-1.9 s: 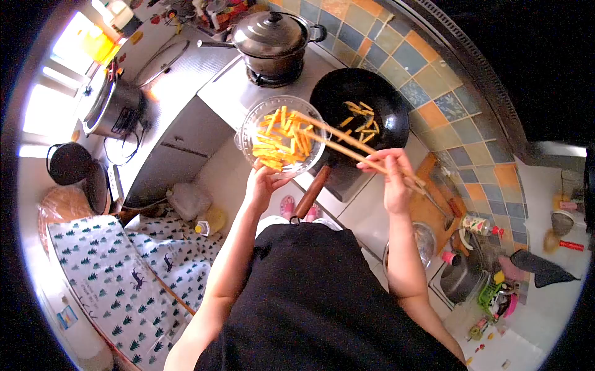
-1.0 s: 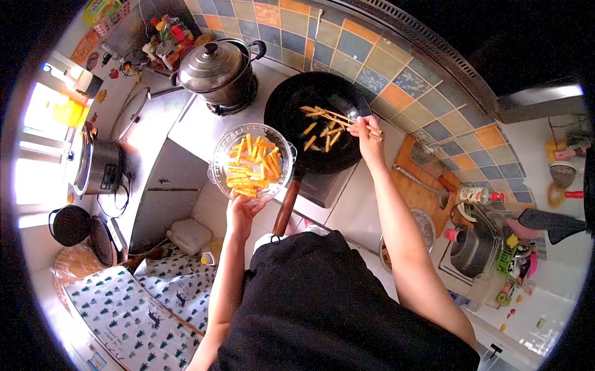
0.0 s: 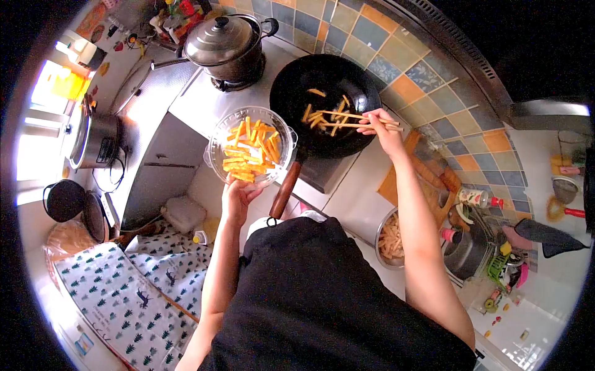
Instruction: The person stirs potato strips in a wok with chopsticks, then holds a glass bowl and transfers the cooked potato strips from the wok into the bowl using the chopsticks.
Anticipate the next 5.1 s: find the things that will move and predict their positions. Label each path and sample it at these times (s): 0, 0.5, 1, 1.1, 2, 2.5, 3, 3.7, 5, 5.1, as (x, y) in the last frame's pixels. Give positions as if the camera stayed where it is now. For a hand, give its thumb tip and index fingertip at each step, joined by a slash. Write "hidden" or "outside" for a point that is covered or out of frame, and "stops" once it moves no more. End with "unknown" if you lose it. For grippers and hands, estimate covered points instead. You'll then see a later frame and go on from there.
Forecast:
clear glass bowl: (250, 147) (245, 153) (238, 163) (239, 163) (245, 161) (246, 161) (250, 158) (255, 155) (240, 155) (242, 149)
pair of long wooden chopsticks: (360, 121) (356, 129) (342, 125) (341, 124) (342, 124) (342, 124) (341, 129) (340, 130) (331, 130) (350, 123)
bunch of fried potato strips: (314, 118) (307, 133) (290, 131) (289, 132) (289, 132) (289, 131) (287, 131) (284, 128) (247, 139) (249, 133)
left hand: (242, 182)/(243, 167) (240, 186)/(239, 171) (232, 190)/(233, 180) (234, 190)/(235, 179) (240, 186)/(241, 175) (240, 187)/(241, 175) (243, 183)/(245, 174) (250, 181)/(251, 169) (235, 188)/(236, 173) (236, 183)/(237, 168)
right hand: (371, 114)/(365, 115) (370, 115)/(364, 124) (361, 110)/(353, 118) (360, 108)/(353, 117) (359, 107)/(353, 116) (360, 108)/(354, 117) (368, 113)/(358, 123) (370, 117)/(359, 126) (375, 127)/(359, 129) (393, 126)/(379, 127)

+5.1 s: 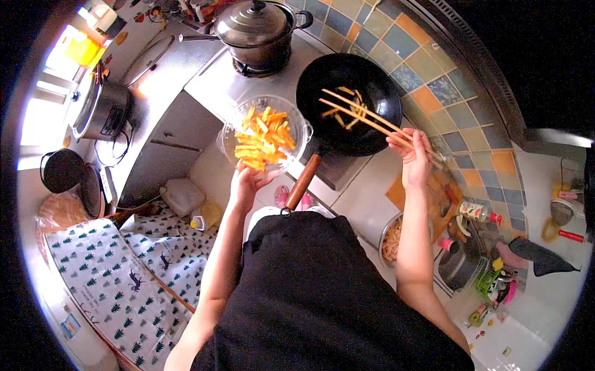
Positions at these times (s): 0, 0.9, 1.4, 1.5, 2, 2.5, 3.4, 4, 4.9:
clear glass bowl: (265, 134) (290, 134) (283, 134) (283, 134) (256, 145) (267, 149) (273, 147) stops
pair of long wooden chopsticks: (379, 124) (382, 132) (379, 113) (376, 110) (362, 122) (363, 134) stops
bunch of fried potato strips: (357, 108) (357, 108) (358, 88) (352, 86) (316, 109) (312, 124) stops
left hand: (256, 169)/(257, 153) (277, 165)/(277, 148) (269, 166)/(270, 151) (269, 167)/(269, 152) (249, 176)/(247, 162) (260, 175)/(260, 163) (264, 175)/(264, 162) stops
right hand: (419, 133)/(405, 131) (394, 133)/(390, 136) (386, 112)/(383, 118) (382, 109)/(379, 115) (376, 112)/(369, 118) (385, 126)/(378, 131) (387, 126)/(380, 133) unknown

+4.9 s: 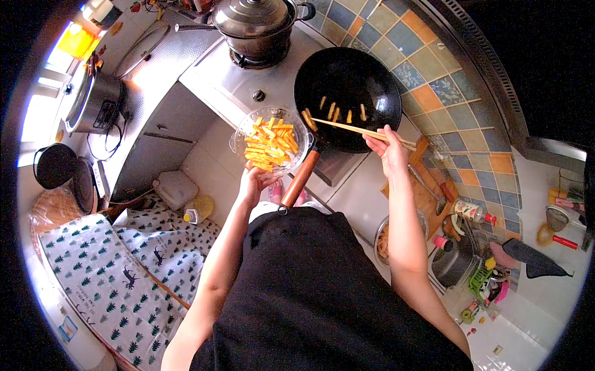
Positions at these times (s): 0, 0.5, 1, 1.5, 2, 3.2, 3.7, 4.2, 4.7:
pair of long wooden chopsticks: (363, 132) (360, 133) (345, 138) (380, 140) (365, 127) (355, 120) (355, 122) (358, 130) (345, 128)
bunch of fried potato strips: (309, 119) (300, 118) (281, 126) (275, 120) hidden hidden hidden hidden hidden
bunch of fried potato strips: (334, 112) (334, 112) (334, 112) (334, 112) (335, 105) (304, 104) (304, 106) (304, 115) (278, 119)
right hand: (389, 125)/(380, 131) (390, 126)/(382, 132) (375, 133)/(366, 138) (401, 139)/(396, 141) (378, 124)/(372, 129) (385, 115)/(373, 120) (387, 119)/(376, 124) (390, 127)/(379, 133) (380, 123)/(371, 126)

